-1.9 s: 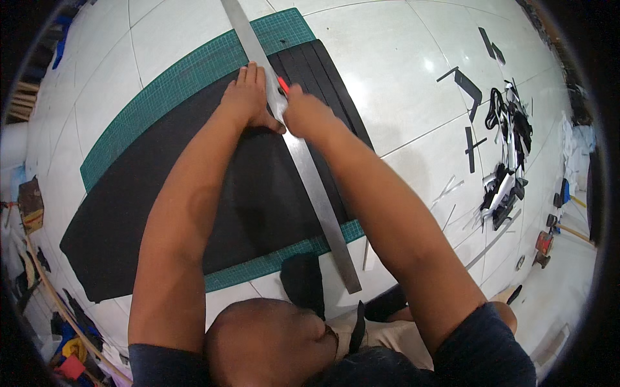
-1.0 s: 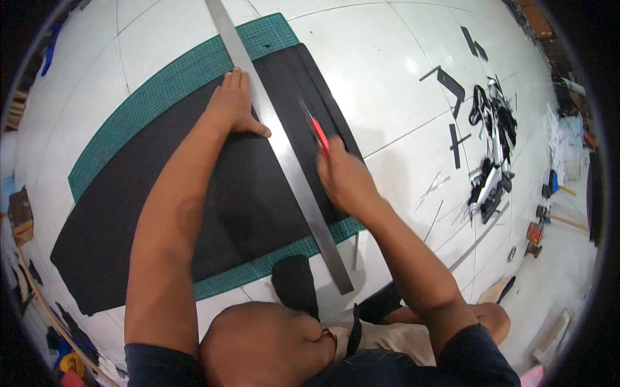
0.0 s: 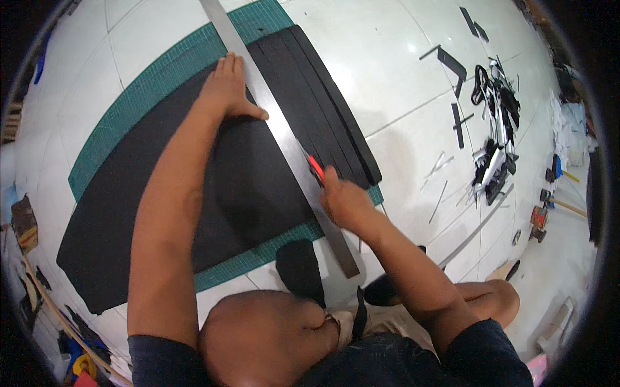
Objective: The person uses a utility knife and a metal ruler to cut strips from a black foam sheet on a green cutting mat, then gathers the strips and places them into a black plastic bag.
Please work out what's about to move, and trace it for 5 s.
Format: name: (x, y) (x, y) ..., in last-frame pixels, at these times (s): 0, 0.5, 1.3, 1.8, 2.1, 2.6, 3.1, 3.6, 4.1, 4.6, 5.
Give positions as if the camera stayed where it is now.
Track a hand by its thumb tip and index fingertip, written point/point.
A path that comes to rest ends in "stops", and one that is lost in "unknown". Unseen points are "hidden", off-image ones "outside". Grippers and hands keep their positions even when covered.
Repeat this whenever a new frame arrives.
red utility knife: (316, 167) (367, 229) (336, 230) (327, 217) (328, 221) (323, 235) (324, 238) (371, 214) (362, 98) (264, 36) (264, 37)
long metal ruler: (280, 127) (280, 127) (280, 125) (279, 123) (275, 119) (267, 120) (263, 117) (267, 122) (264, 113) stops
small white rectangular spacer: (362, 244) (362, 244) (362, 244) (362, 244) (362, 244) (362, 244) (362, 244) (362, 235) (320, 132) (253, 70) (254, 70)
left hand: (260, 117)/(237, 55) (260, 110)/(232, 56) (252, 48)/(242, 41) (171, 87)/(165, 79) (221, 76)/(214, 63) (238, 76)/(225, 59) (236, 79)/(225, 60) (244, 88)/(229, 62) (240, 86)/(229, 63) unknown
right hand: (325, 192)/(331, 180) (366, 251)/(375, 245) (331, 239)/(338, 232) (319, 233)/(336, 222) (323, 237)/(339, 224) (320, 247)/(333, 228) (321, 250)/(332, 235) (361, 224)/(374, 222) (327, 121)/(346, 110) (253, 62)/(270, 51) (250, 64)/(270, 55)

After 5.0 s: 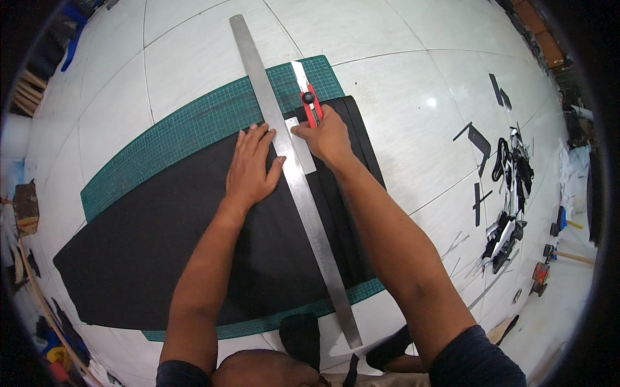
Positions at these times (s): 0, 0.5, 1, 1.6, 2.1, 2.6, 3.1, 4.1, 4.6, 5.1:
red utility knife: (310, 103) (331, 101) (379, 279) (366, 278) (365, 280) (398, 287) (318, 161) (311, 186) (359, 312) (300, 142)
long metal ruler: (294, 174) (296, 189) (296, 189) (299, 205) (302, 214) (307, 211) stops
small white rectangular spacer: (301, 146) (312, 148) (359, 303) (354, 299) (354, 301) (381, 308) (389, 303) stops
left hand: (281, 158)/(273, 131) (282, 157)/(275, 129) (283, 157)/(266, 120) (280, 183)/(265, 118) (280, 186)/(262, 119) (286, 191)/(267, 120) (289, 199)/(269, 123) (287, 198)/(270, 123) (290, 193)/(275, 118) (288, 198)/(269, 123)
right hand: (292, 131)/(313, 123) (305, 128)/(323, 123) (357, 294)/(367, 284) (348, 290)/(360, 284) (348, 290)/(360, 285) (382, 291)/(394, 288) (318, 184)/(330, 179) (316, 213)/(323, 199) (364, 331)/(371, 323) (300, 167)/(313, 160)

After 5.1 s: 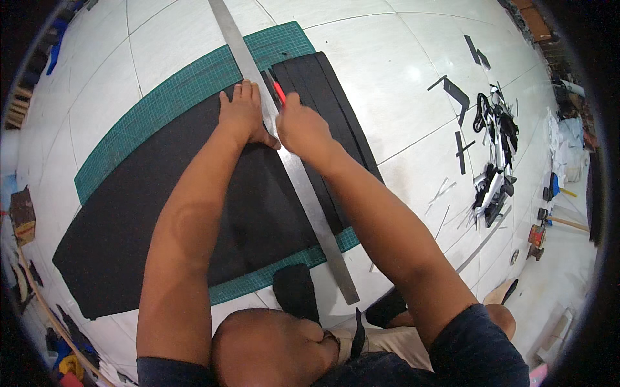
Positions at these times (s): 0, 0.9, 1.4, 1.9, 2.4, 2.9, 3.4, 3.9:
red utility knife: (279, 93) (320, 197) (355, 245) (333, 254) (332, 255) (401, 231) (366, 131) (279, 64)
long metal ruler: (286, 150) (286, 150) (286, 150) (282, 146) (276, 149) (278, 149) (272, 145) (269, 133)
small white rectangular spacer: (374, 266) (374, 266) (374, 266) (374, 266) (374, 266) (385, 265) (335, 173) (263, 97)
left hand: (273, 148)/(251, 82) (269, 147)/(250, 82) (268, 143)/(250, 79) (270, 141)/(248, 82) (264, 138)/(246, 89) (266, 136)/(246, 89) (248, 106)/(243, 91) (251, 109)/(247, 95)
right hand: (281, 115)/(293, 109) (328, 221)/(334, 210) (346, 264)/(360, 255) (328, 269)/(340, 257) (325, 270)/(338, 255) (382, 239)/(396, 243) (335, 155)/(351, 142) (261, 89)/(281, 81)

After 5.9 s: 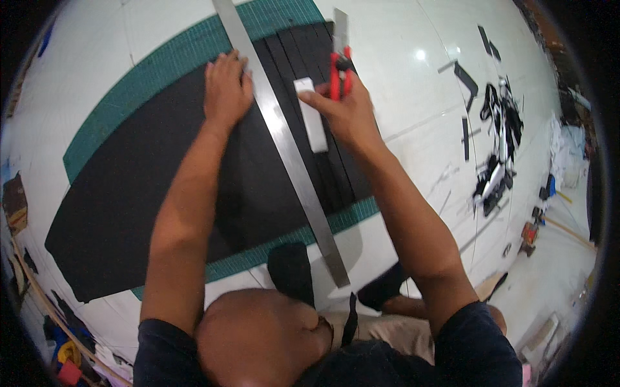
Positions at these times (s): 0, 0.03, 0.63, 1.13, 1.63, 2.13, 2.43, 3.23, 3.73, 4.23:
red utility knife: (341, 68) (353, 89) (352, 211) (351, 212) (348, 211) (388, 195) (317, 113) (261, 50) (326, 215) (331, 156)
long metal ruler: (278, 133) (278, 133) (288, 148) (289, 151) (286, 149) (279, 131) stops
small white rectangular spacer: (311, 115) (322, 135) (337, 230) (336, 231) (337, 232) (361, 245) stops
left hand: (247, 72)/(244, 58) (246, 72)/(243, 58) (255, 104)/(237, 53) (256, 108)/(238, 52) (254, 108)/(237, 52) (258, 116)/(241, 62) (263, 135)/(242, 62) stops
right hand: (303, 97)/(326, 91) (316, 123)/(337, 113) (331, 222)/(345, 216) (330, 222)/(345, 217) (330, 221)/(343, 217) (370, 200)/(380, 199) (316, 134)/(325, 129) (255, 66)/(271, 63) (329, 233)/(338, 224) (335, 181)/(345, 175)

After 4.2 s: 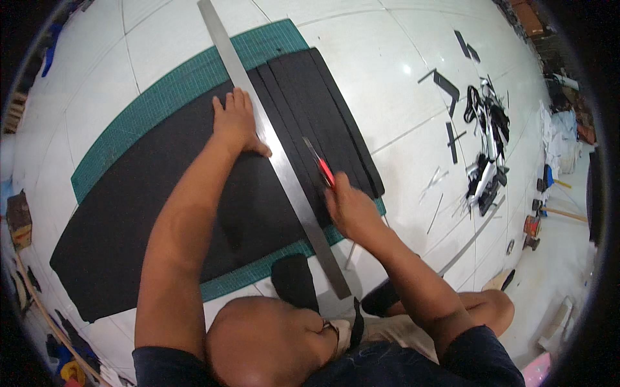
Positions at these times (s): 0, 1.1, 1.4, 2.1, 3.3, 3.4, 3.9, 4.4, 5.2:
red utility knife: (325, 171) (311, 187) (344, 258) (390, 198) (323, 240) (321, 242) (317, 253) (369, 233) (289, 75)
long metal ruler: (271, 145) (271, 145) (271, 145) (271, 145) (278, 156) (278, 153) (268, 153) (267, 153) (263, 137)
small white rectangular spacer: (354, 256) (354, 256) (354, 256) (354, 256) (354, 256) (354, 256) (354, 256) (359, 252) (265, 105)
left hand: (267, 155)/(244, 90) (268, 155)/(248, 89) (264, 153)/(244, 89) (243, 73)/(238, 65) (245, 101)/(229, 84) (248, 102)/(230, 85) (251, 108)/(230, 89) (248, 133)/(229, 87) (245, 118)/(235, 90)
right hand: (330, 193)/(339, 188) (317, 208)/(324, 200) (349, 278)/(357, 269) (384, 210)/(386, 212) (319, 257)/(331, 241) (319, 260)/(331, 244) (314, 266)/(324, 250) (355, 243)/(371, 240) (267, 100)/(287, 90)

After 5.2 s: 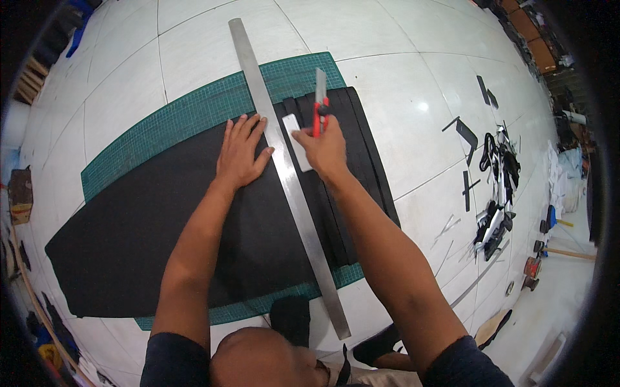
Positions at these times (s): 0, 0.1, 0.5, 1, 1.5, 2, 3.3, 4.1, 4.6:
red utility knife: (321, 112) (309, 104) (306, 105) (320, 105) (365, 272) (357, 272) (285, 122) (307, 199) (342, 265)
long metal ruler: (287, 172) (288, 171) (285, 166) (292, 189) (292, 189) (295, 207) (292, 194) stops
small white rectangular spacer: (297, 143) (288, 132) (288, 130) (297, 133) (344, 288) (343, 286) (353, 306) stops
left hand: (270, 150)/(263, 120) (272, 153)/(265, 121) (277, 166)/(264, 122) (276, 165)/(264, 119) (273, 175)/(261, 113) (270, 173)/(259, 112) (278, 184)/(264, 116) (277, 183)/(264, 115) (273, 178)/(261, 112)
right hand: (296, 135)/(317, 127) (287, 125)/(308, 118) (285, 125)/(304, 119) (298, 128)/(316, 123) (343, 281)/(354, 274) (338, 280)/(349, 272) (288, 147)/(296, 140) (315, 223)/(319, 211) (348, 286)/(357, 278)

